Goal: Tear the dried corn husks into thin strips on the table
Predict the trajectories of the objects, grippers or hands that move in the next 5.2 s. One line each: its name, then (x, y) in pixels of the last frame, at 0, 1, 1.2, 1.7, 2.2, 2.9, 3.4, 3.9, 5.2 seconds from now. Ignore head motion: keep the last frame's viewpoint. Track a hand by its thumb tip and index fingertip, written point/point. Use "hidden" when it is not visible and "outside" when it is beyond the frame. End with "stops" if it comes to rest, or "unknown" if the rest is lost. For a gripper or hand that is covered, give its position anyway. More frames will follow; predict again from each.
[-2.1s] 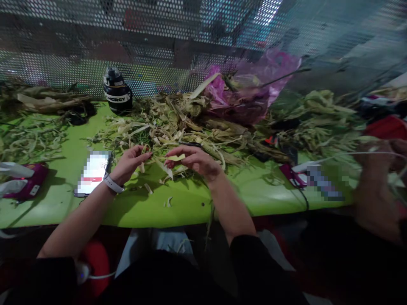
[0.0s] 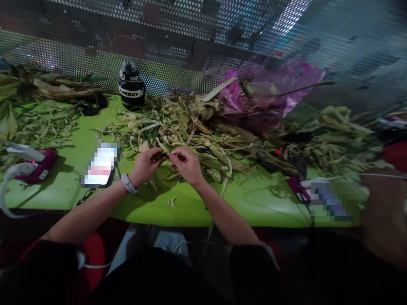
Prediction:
pale green corn husk strips: (166, 154) (175, 170) (174, 168) (173, 160) (171, 160) (164, 155) (158, 159) (158, 162) (173, 161)
left hand: (167, 159)/(164, 156) (175, 174)/(174, 178) (174, 170)/(176, 173) (174, 165)/(173, 162) (171, 164)/(170, 160) (164, 150)/(158, 149) (164, 151)/(160, 148) (166, 153)/(166, 152) (176, 167)/(176, 171)
right hand: (169, 156)/(171, 158) (187, 141)/(185, 144) (182, 146)/(179, 145) (181, 147)/(180, 147) (178, 150)/(178, 146) (171, 157)/(176, 165) (159, 167)/(162, 170) (153, 182)/(154, 186) (171, 154)/(169, 155)

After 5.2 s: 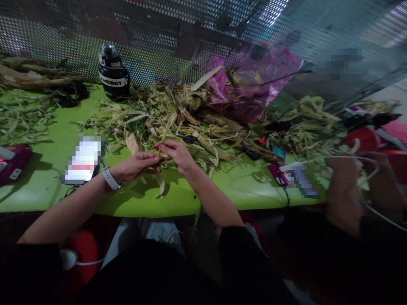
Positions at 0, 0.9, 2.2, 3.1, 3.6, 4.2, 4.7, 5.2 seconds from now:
pale green corn husk strips: (159, 153) (156, 152) (151, 149) (152, 148) (154, 148) (158, 155) (156, 157) (149, 149)
left hand: (161, 159)/(163, 164) (158, 152)/(156, 159) (149, 141)/(149, 142) (152, 143)/(151, 148) (151, 146)/(156, 144) (161, 158)/(158, 167) (166, 167)/(160, 176) (150, 141)/(156, 142)
right hand: (157, 145)/(155, 148) (159, 143)/(165, 153) (152, 156)/(155, 158) (161, 146)/(166, 149) (166, 144)/(168, 146) (158, 145)/(159, 149) (151, 154)/(152, 155) (152, 156)/(157, 164)

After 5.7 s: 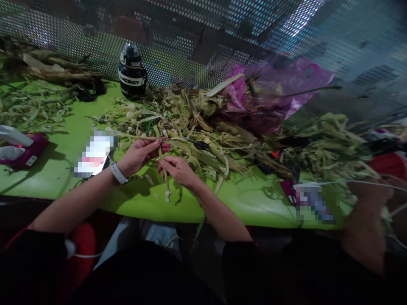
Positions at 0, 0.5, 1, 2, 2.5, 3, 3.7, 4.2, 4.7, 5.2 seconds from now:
pale green corn husk strips: (160, 147) (162, 145) (163, 149) (166, 158) (169, 148) (164, 149) (166, 136) (166, 129) (168, 141) (176, 136)
left hand: (163, 142)/(165, 141) (161, 143)/(164, 142) (165, 147)/(163, 143) (164, 163)/(161, 171) (164, 154)/(166, 145) unknown
right hand: (157, 162)/(160, 172) (177, 142)/(172, 145) (183, 151)/(175, 148) (169, 148)/(167, 152) (177, 143)/(171, 145) (198, 134)/(187, 136) (180, 127)/(176, 134) (172, 146)/(164, 134) (167, 156)/(160, 154) (185, 132)/(183, 138)

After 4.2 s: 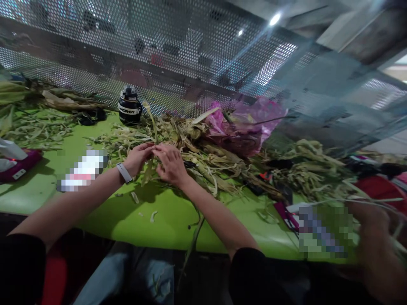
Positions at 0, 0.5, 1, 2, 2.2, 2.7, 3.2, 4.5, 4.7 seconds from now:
pale green corn husk strips: (155, 147) (156, 159) (163, 154) (158, 154) (163, 154) (164, 155) (160, 156) (162, 154) (162, 152)
left hand: (157, 148)/(156, 145) (160, 153)/(157, 149) (162, 159)/(165, 155) (159, 159)/(159, 152) (158, 160)/(162, 155) (164, 157)/(160, 157) (161, 156)/(157, 155) (160, 153)/(157, 154) (160, 153)/(157, 154)
right hand: (159, 163)/(152, 152) (155, 173)/(148, 171) (171, 150)/(171, 157) (160, 162)/(160, 165) (165, 157)/(165, 159) (166, 154)/(167, 158) (166, 157)/(166, 161) (171, 156)/(171, 157) (180, 153)/(173, 151)

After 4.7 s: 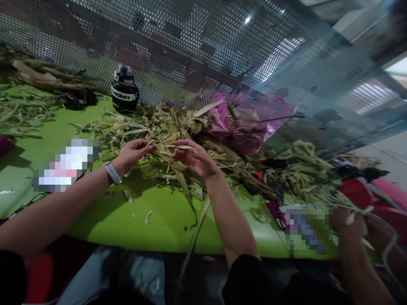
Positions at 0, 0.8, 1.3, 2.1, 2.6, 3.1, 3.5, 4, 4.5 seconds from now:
pale green corn husk strips: (160, 147) (160, 150) (160, 153) (160, 150) (162, 154) (170, 169) (174, 176) (173, 175) (167, 157)
left hand: (158, 148)/(154, 149) (159, 151)/(154, 150) (162, 153)/(153, 153) (162, 155)/(155, 151) (163, 160)/(160, 157) (170, 175)/(167, 179) (175, 186)/(163, 192) (174, 183)/(171, 191) (169, 162)/(163, 167)
right hand: (182, 150)/(173, 147) (164, 150)/(166, 155) (164, 152)/(166, 158) (165, 149)/(167, 156) (167, 147)/(169, 151) (167, 148)/(169, 154) (168, 144)/(170, 152) (169, 144)/(166, 147) (169, 146)/(175, 156)

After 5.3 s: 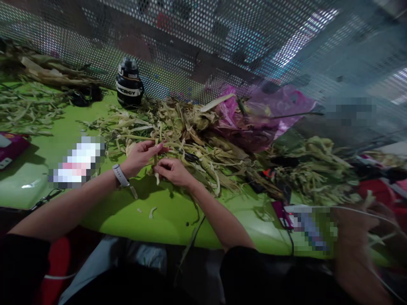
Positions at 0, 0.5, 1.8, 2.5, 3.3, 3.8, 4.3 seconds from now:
pale green corn husk strips: (156, 155) (162, 145) (171, 172) (166, 153) (163, 150) (162, 152) (170, 161)
left hand: (164, 146)/(164, 148) (161, 145)/(158, 144) (179, 178)/(167, 185) (169, 153)/(169, 159) (165, 147)/(166, 147) (164, 147)/(164, 149) unknown
right hand: (152, 169)/(158, 175) (166, 156)/(167, 152) (160, 155)/(162, 158) (171, 151)/(167, 149) (166, 158)/(169, 165) (161, 167)/(165, 171) (168, 154)/(169, 159)

